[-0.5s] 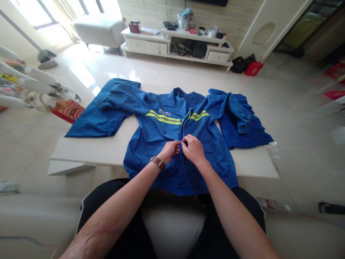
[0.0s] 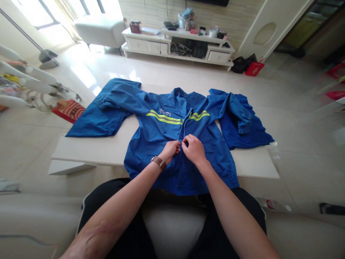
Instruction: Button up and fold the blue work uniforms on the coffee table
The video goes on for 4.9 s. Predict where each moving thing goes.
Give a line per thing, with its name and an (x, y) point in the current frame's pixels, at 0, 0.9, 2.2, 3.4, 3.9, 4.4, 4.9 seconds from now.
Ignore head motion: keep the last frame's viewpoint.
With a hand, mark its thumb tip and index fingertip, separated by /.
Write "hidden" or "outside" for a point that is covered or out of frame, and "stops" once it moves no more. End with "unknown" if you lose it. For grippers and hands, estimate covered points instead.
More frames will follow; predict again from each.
blue work jacket with reflective stripes: (180, 134) (181, 134) (181, 134) (184, 137) (183, 139) stops
left hand: (181, 144)/(180, 146) (184, 147)/(180, 148) (182, 144)/(182, 146) (184, 156)/(186, 156) (176, 152)/(179, 154) (175, 152)/(178, 151) (175, 153)/(179, 149)
right hand: (184, 142)/(183, 144) (185, 142)/(184, 144) (185, 141)/(185, 144) (188, 141)/(187, 141) (188, 142)/(185, 137) (185, 144)/(183, 141) (184, 144)/(182, 140)

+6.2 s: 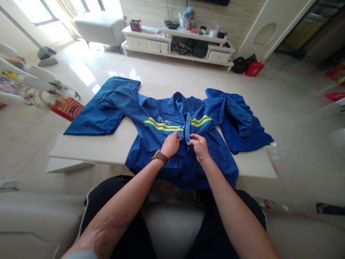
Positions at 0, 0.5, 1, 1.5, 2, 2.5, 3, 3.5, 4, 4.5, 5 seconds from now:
right hand: (190, 141)/(187, 137) (192, 143)/(188, 135) (186, 138)/(187, 135) (186, 136)/(184, 137) (181, 138)/(182, 138) (180, 140)/(181, 140) (181, 139)/(181, 140) stops

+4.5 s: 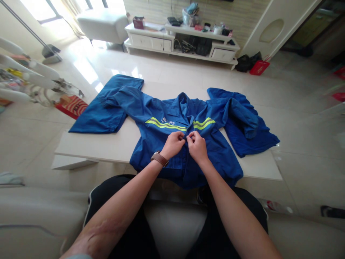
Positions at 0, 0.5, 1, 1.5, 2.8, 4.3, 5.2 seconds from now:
left hand: (184, 140)/(186, 140) (184, 139)/(185, 140) (185, 139)/(185, 139) (186, 141)/(186, 143) (188, 138)/(188, 137) (189, 131)/(189, 133) (187, 131)/(186, 132)
right hand: (188, 137)/(188, 139) (188, 137)/(188, 138) (189, 136)/(188, 138) (192, 136)/(190, 133) (195, 141)/(193, 136) (186, 138)/(185, 134) (188, 138)/(187, 131)

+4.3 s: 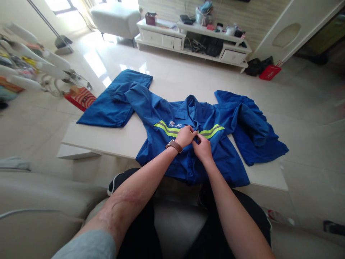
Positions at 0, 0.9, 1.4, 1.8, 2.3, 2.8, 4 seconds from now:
left hand: (196, 132)/(195, 134) (193, 132)/(193, 133) (193, 132)/(193, 129) (192, 131)/(193, 128) (193, 130)/(193, 127) (193, 130)/(194, 127) (193, 132)/(194, 131)

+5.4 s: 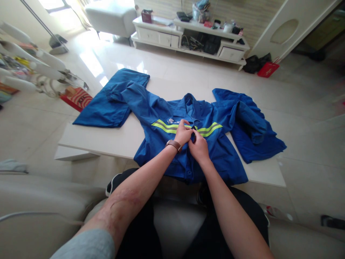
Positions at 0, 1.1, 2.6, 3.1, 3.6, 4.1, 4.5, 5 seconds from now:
left hand: (192, 132)/(189, 125) (193, 131)/(190, 125) (197, 127)/(195, 131) (196, 127)/(195, 130) stops
right hand: (190, 139)/(190, 129) (198, 139)/(193, 129) (198, 137)/(197, 130) (197, 136)/(197, 130) stops

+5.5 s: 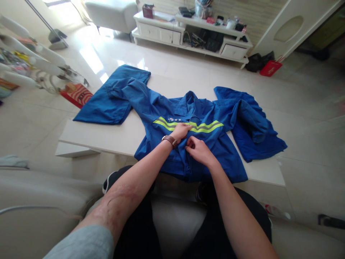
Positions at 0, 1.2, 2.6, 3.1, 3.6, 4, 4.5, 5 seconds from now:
right hand: (186, 146)/(188, 145) (183, 143)/(185, 135) (230, 173)/(233, 169) (261, 180)/(251, 169) (233, 182)/(235, 179) (252, 145)/(255, 142) (176, 114)/(177, 106) (175, 92)/(177, 88)

